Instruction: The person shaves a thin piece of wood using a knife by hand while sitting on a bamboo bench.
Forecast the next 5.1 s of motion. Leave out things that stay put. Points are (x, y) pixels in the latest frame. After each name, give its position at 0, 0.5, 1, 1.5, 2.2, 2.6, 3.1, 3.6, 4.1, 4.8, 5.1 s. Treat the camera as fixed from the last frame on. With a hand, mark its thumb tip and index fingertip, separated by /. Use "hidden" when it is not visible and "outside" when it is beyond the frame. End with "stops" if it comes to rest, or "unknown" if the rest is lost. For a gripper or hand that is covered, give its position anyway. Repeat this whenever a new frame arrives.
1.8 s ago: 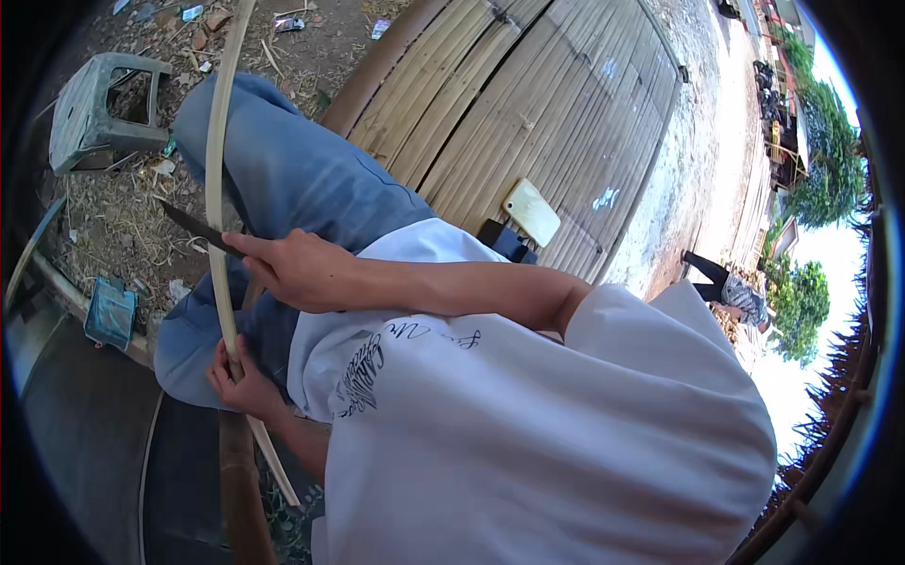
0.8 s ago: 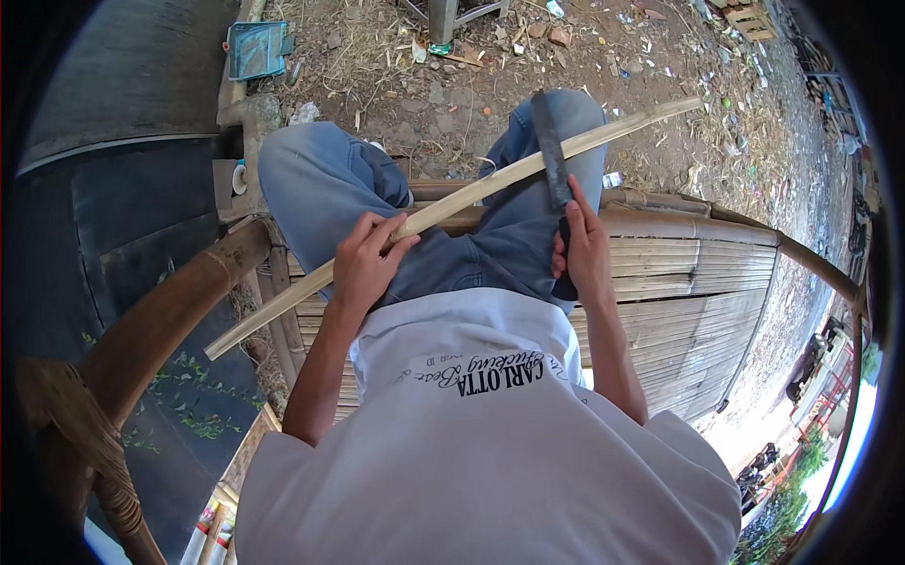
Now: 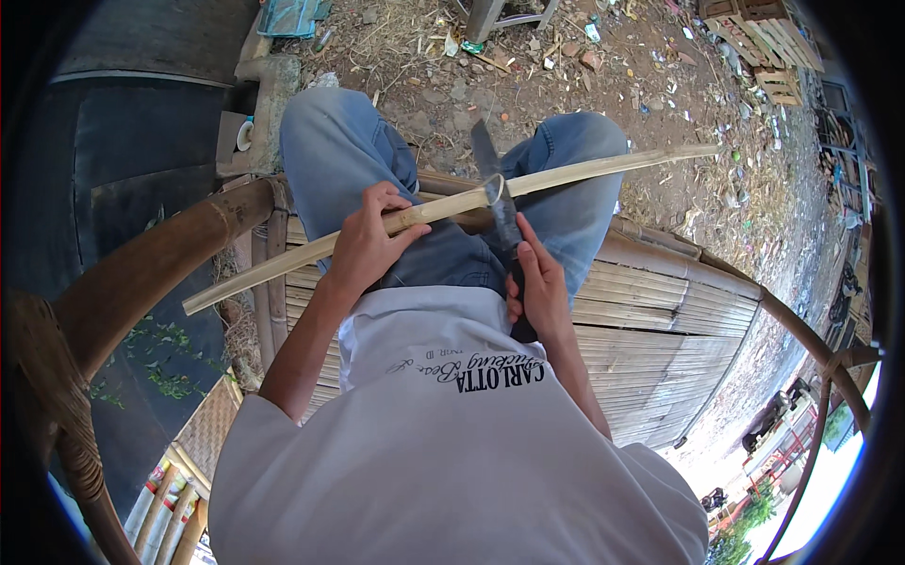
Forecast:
long pale bamboo strip: (452, 205) (423, 213) (475, 173) (482, 174) (484, 174) (493, 171) stops
dark knife with black handle: (508, 226) (565, 206) (587, 202) (586, 197) (546, 197) (582, 188) (598, 196) (589, 197) (518, 201) (618, 189) (525, 203)
left hand: (429, 229)/(394, 192) (322, 264)/(302, 244) (374, 217)/(357, 196) (368, 222)/(352, 200) (376, 219)/(360, 198) (388, 217)/(376, 194) (420, 206)/(411, 180) (422, 205)/(414, 180) (421, 206)/(413, 182) (422, 208)/(412, 184) (427, 209)/(418, 184)
right hand: (541, 239)/(534, 213) (589, 221)/(586, 199) (599, 218)/(595, 196) (596, 209)/(594, 188) (551, 228)/(550, 201) (584, 213)/(583, 194) (580, 234)/(571, 238) (566, 228)/(561, 249) (573, 218)/(573, 240) (593, 226)/(596, 238) (516, 246)/(528, 256)

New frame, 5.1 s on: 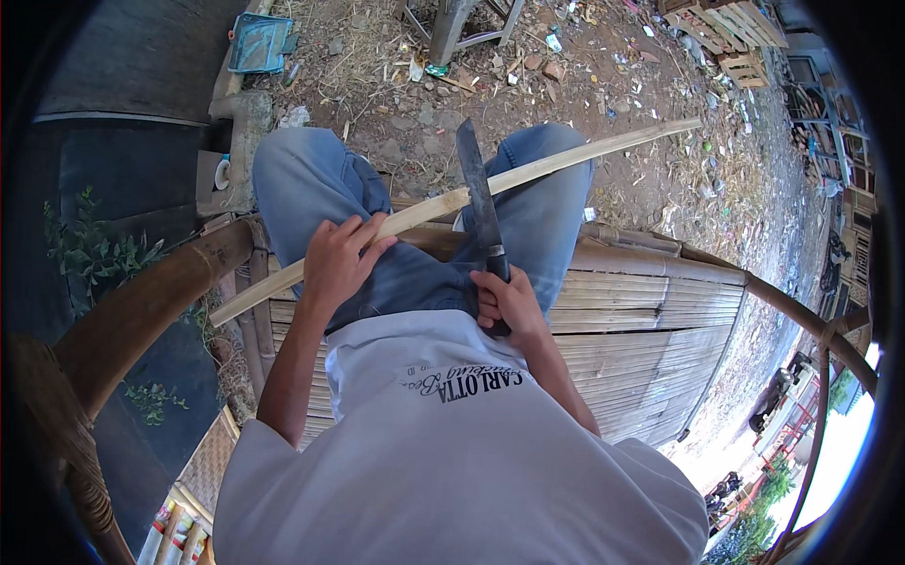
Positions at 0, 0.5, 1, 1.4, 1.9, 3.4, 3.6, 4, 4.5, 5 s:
long pale bamboo strip: (455, 199) (457, 197) (456, 195) (457, 197) (453, 196) (453, 206) (466, 192) (472, 188) (474, 185) (471, 193)
dark knife with black handle: (486, 223) (500, 215) (548, 200) (522, 206) (589, 193) (487, 228) (501, 218) (672, 218) (622, 212) (499, 222)
left hand: (393, 240)/(382, 217) (392, 238)/(382, 214) (392, 242)/(382, 218) (395, 240)/(386, 216) (395, 236)/(384, 210) (396, 247)/(379, 221) (405, 230)/(389, 205) stops
right hand: (482, 265)/(495, 274) (491, 267)/(506, 272) (527, 248)/(539, 254) (505, 264)/(519, 269) (559, 240)/(571, 245) (477, 287)/(492, 286) (487, 268)/(502, 273) (629, 223)/(630, 238) (573, 230)/(577, 241) (549, 241)/(557, 252)

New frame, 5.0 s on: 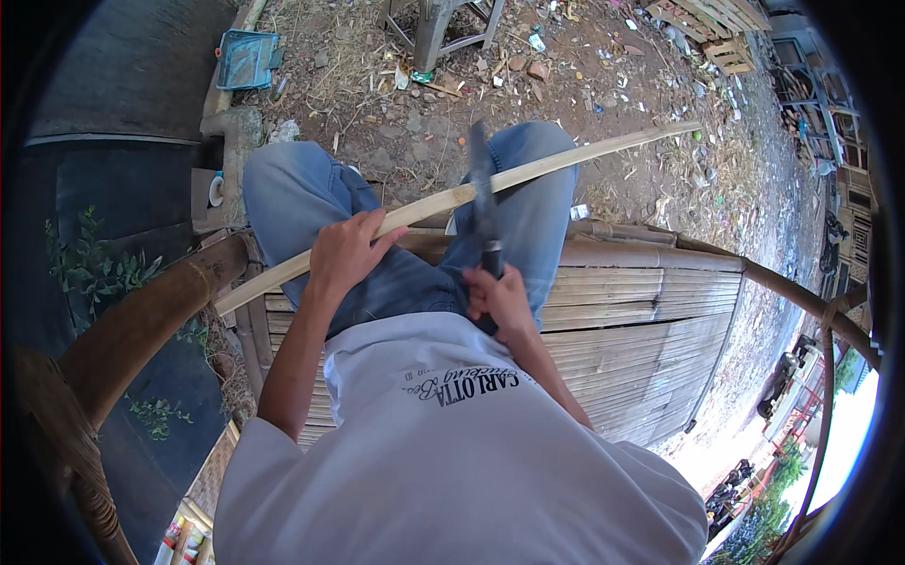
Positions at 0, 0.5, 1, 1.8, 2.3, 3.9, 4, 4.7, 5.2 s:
dark knife with black handle: (486, 223) (478, 227) (488, 233) (479, 231) (500, 225) (589, 199) (674, 208) (492, 228) (492, 232)
right hand: (537, 238)/(546, 249) (462, 282)/(476, 282) (482, 290)/(498, 286) (484, 265)/(499, 274) (488, 280)/(503, 278) (552, 248)/(564, 254) (610, 224)/(617, 238) (475, 277)/(487, 278) (472, 280)/(487, 285)

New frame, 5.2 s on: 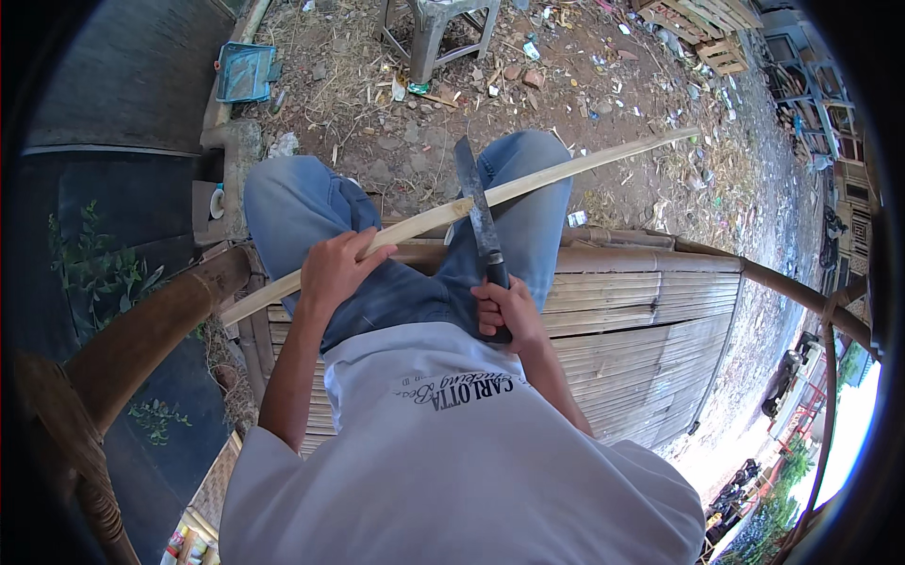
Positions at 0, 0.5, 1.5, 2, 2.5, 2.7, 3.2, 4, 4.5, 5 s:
dark knife with black handle: (486, 236) (483, 231) (495, 235) (647, 236) (693, 215) (476, 244) (653, 195) (478, 241) (478, 243) (720, 217)
left hand: (394, 245)/(376, 229) (395, 243)/(376, 226) (401, 252)/(382, 236) (407, 244)/(383, 235) (409, 244)/(379, 244) stops
right hand: (468, 284)/(483, 288) (466, 278)/(481, 283) (485, 292)/(502, 289) (596, 237)/(600, 252) (656, 230)/(661, 242) (494, 270)/(508, 276) (619, 234)/(629, 243) (472, 294)/(488, 291) (472, 294)/(483, 295) (673, 225)/(681, 238)

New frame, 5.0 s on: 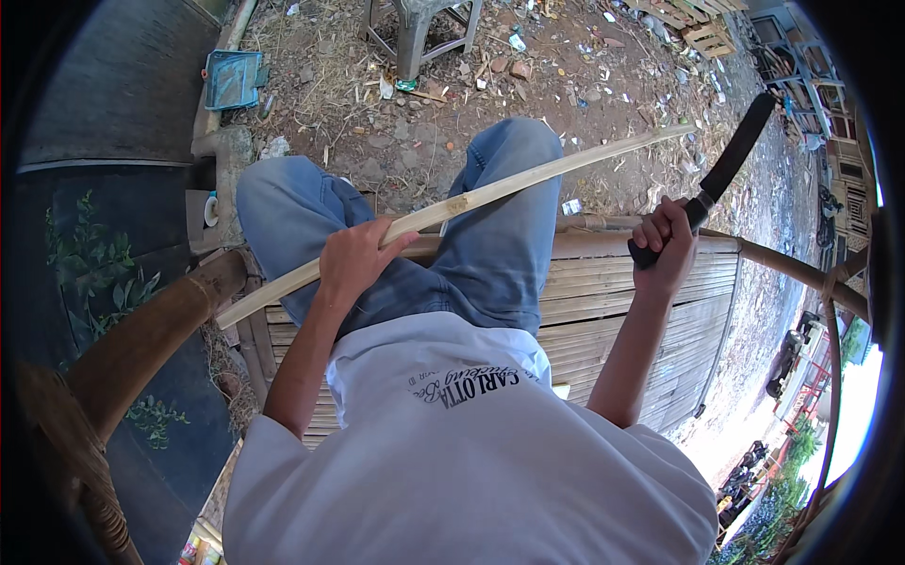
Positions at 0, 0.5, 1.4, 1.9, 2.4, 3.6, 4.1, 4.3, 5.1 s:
long pale bamboo strip: (451, 208) (452, 208) (462, 185) (458, 185) (462, 194) hidden (452, 196) (455, 198) (457, 200)
dark knife with black handle: (711, 186) (504, 216) (624, 166) (574, 188) (496, 216) (604, 175) (472, 214) (477, 215) (534, 193)
right hand: (666, 198)/(675, 210) (494, 275)/(513, 272) (597, 203)/(607, 216) (551, 227)/(563, 236) (489, 262)/(503, 264) (577, 220)/(591, 227) (458, 270)/(476, 270) (470, 269)/(484, 270) (519, 252)/(534, 251)

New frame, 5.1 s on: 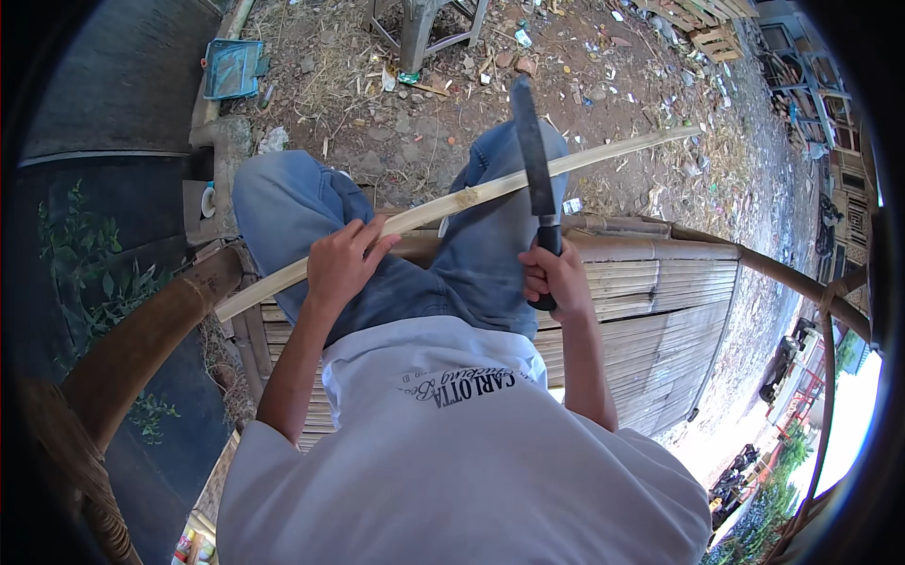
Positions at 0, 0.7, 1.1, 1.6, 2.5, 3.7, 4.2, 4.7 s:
dark knife with black handle: (542, 195) (536, 199) (518, 210) (684, 194) (572, 202) (630, 188) (518, 214) (476, 223)
right hand: (524, 254)/(539, 254) (521, 257)/(538, 257) (494, 259)/(512, 259) (642, 213)/(654, 222) (528, 241)/(541, 250) (592, 233)/(606, 237) (502, 273)/(519, 267) (464, 282)/(480, 282)

